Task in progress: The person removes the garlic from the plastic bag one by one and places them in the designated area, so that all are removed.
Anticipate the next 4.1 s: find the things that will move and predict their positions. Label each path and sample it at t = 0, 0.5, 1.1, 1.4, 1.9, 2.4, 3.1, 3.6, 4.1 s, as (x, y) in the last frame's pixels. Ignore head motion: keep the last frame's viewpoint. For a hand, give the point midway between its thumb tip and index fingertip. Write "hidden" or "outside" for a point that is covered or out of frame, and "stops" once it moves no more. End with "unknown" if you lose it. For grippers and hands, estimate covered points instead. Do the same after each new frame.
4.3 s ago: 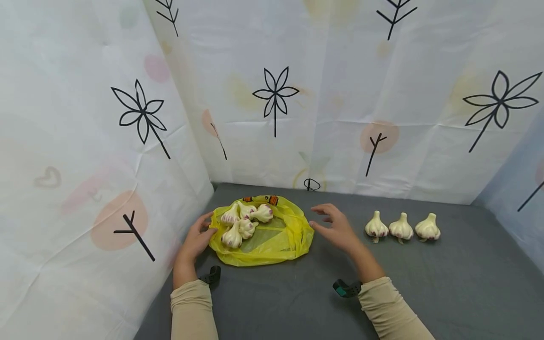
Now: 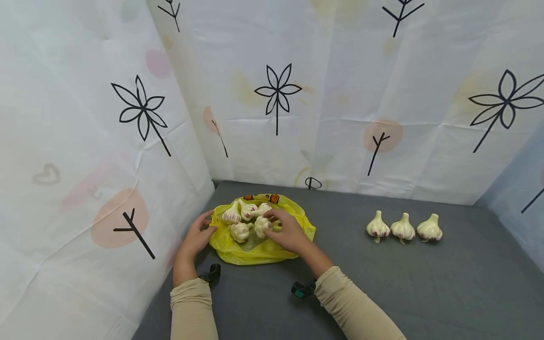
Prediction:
white garlic bulb: (263, 226) (280, 222) (312, 222) (329, 222) (347, 222) (348, 223) (352, 222) stops
right hand: (261, 224) (279, 222) (312, 222) (328, 221) (347, 221) stops

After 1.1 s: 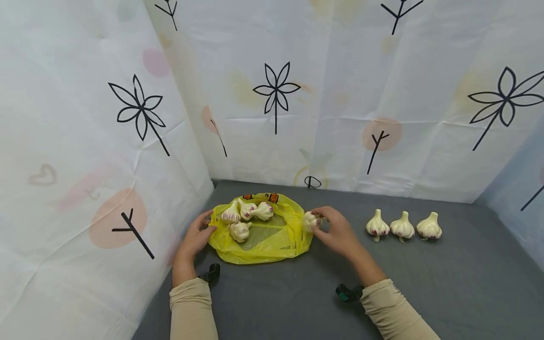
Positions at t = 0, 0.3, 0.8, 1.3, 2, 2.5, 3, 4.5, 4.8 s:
white garlic bulb: (311, 221) (328, 221) (346, 221) (348, 222) (351, 220) stops
right hand: (311, 221) (328, 220) (346, 220) (348, 222) (348, 223) (349, 225) (346, 222) (273, 226) (263, 228)

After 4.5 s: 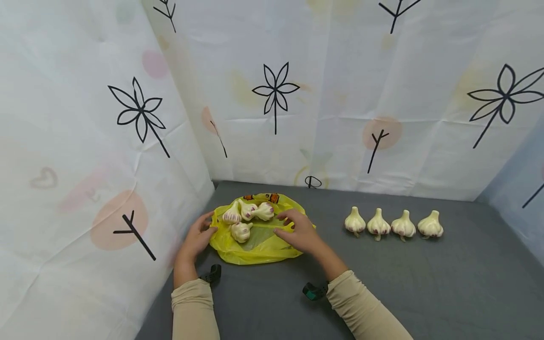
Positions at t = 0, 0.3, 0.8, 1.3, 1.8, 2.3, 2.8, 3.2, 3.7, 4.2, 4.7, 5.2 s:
white garlic bulb with purple streaks: (241, 232) (241, 232) (241, 232) (241, 231) (241, 232) (242, 233) (246, 233) (252, 230) (266, 225) (282, 225) (303, 228) (318, 233)
right hand: (274, 226) (264, 228) (247, 230) (240, 231) (239, 232) (240, 234) (244, 232) (251, 229) (265, 225) (282, 226) (303, 228) (320, 234)

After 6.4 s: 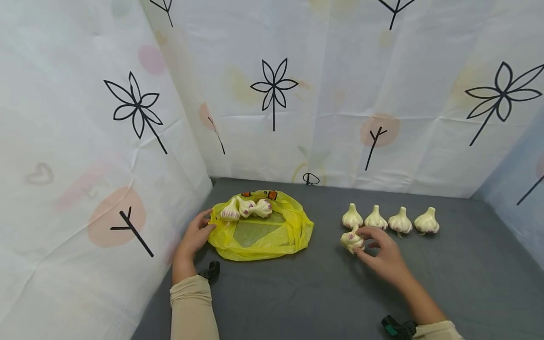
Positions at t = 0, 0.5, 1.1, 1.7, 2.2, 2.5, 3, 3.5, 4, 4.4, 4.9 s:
white garlic bulb with purple streaks: (352, 241) (365, 243) (387, 243) (409, 242) (425, 244) (427, 244) (429, 244) stops
right hand: (356, 243) (369, 244) (390, 245) (413, 245) (428, 247) (431, 248) (433, 248) (436, 245) (416, 232) (386, 220) (351, 210)

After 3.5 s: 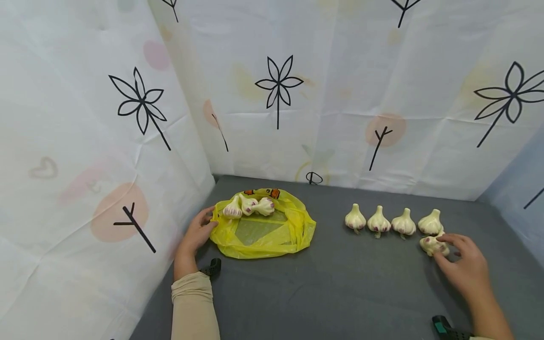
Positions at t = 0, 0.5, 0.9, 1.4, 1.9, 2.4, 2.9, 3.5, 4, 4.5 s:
right hand: (440, 248) (420, 234) (390, 221) (354, 210) (320, 208) (300, 206) (280, 203) (266, 205) (263, 207) (263, 211)

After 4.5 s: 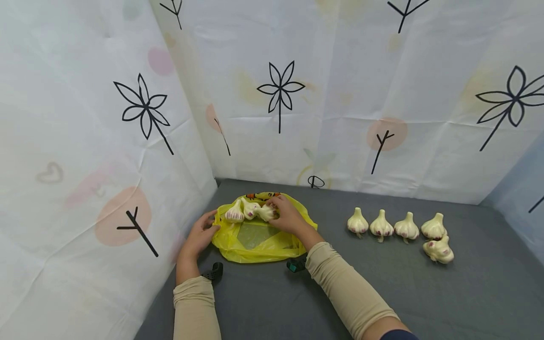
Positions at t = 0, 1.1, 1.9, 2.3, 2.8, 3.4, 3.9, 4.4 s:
white garlic bulb: (267, 212) (277, 208) (309, 219) (329, 229) (348, 236) (357, 241) stops
right hand: (265, 214) (277, 210) (310, 222) (332, 232) (352, 241) (360, 243) (362, 244) (365, 242)

